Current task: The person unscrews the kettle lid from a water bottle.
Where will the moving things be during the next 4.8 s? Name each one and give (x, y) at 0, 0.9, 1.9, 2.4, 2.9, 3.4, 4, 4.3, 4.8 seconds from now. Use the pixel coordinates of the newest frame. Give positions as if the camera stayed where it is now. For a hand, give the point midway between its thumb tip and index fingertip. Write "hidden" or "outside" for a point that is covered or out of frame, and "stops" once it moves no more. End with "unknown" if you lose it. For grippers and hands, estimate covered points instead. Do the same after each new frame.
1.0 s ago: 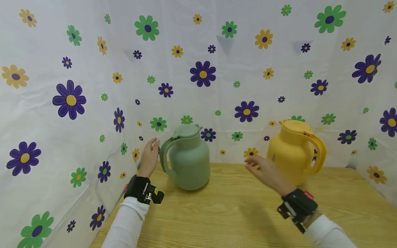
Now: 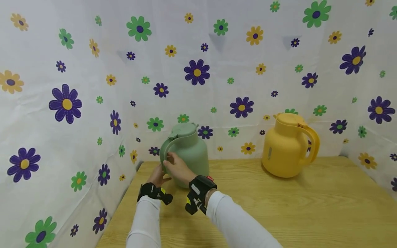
green thermos kettle: (189, 157) (190, 162) (192, 167) (194, 171) (198, 177) (201, 185) (204, 193) (205, 197) (205, 199)
green kettle lid with white stopper: (184, 128) (185, 132) (188, 135) (191, 139) (194, 145) (198, 151) (201, 159) (202, 162) (202, 163)
left hand: (164, 155) (166, 158) (169, 164) (170, 170) (173, 177) (175, 183) (177, 192) (177, 195) (177, 196)
right hand: (162, 154) (172, 158) (183, 164) (188, 169) (193, 177) (196, 187) (199, 199) (200, 203) (200, 206)

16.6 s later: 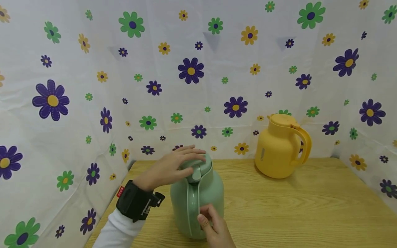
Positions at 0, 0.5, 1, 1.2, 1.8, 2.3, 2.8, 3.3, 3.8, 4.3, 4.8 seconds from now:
green kettle lid with white stopper: (195, 163) (196, 163) (197, 163) (198, 163) (198, 163) (190, 156) (161, 158) (150, 178) (149, 191) (152, 201) (157, 207)
left hand: (194, 160) (197, 161) (206, 163) (207, 163) (207, 161) (193, 144) (150, 142) (132, 163) (133, 180) (136, 189) (139, 194)

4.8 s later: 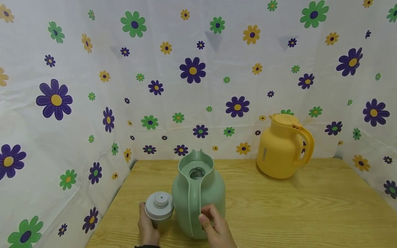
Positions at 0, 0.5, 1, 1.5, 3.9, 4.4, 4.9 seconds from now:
green kettle lid with white stopper: (159, 207) (160, 211) (162, 213) stops
left hand: (141, 193) (142, 201) (145, 203) (143, 203) (265, 179) (275, 152) (259, 150)
right hand: (193, 208) (193, 207) (192, 207) (192, 206) (309, 143) (300, 143) (295, 145)

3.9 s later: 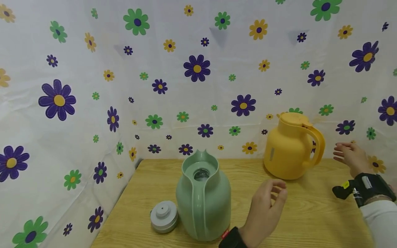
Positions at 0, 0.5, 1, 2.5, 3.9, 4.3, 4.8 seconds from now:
yellow thermos kettle: (288, 148) (288, 148) (289, 146) (292, 150) (285, 166) (281, 173) (275, 180)
left hand: (273, 181) (283, 152) (266, 150) (266, 149) (257, 162) (252, 170) (247, 177)
right hand: (319, 143) (309, 143) (304, 145) (302, 145) (296, 163) (292, 173) (288, 184)

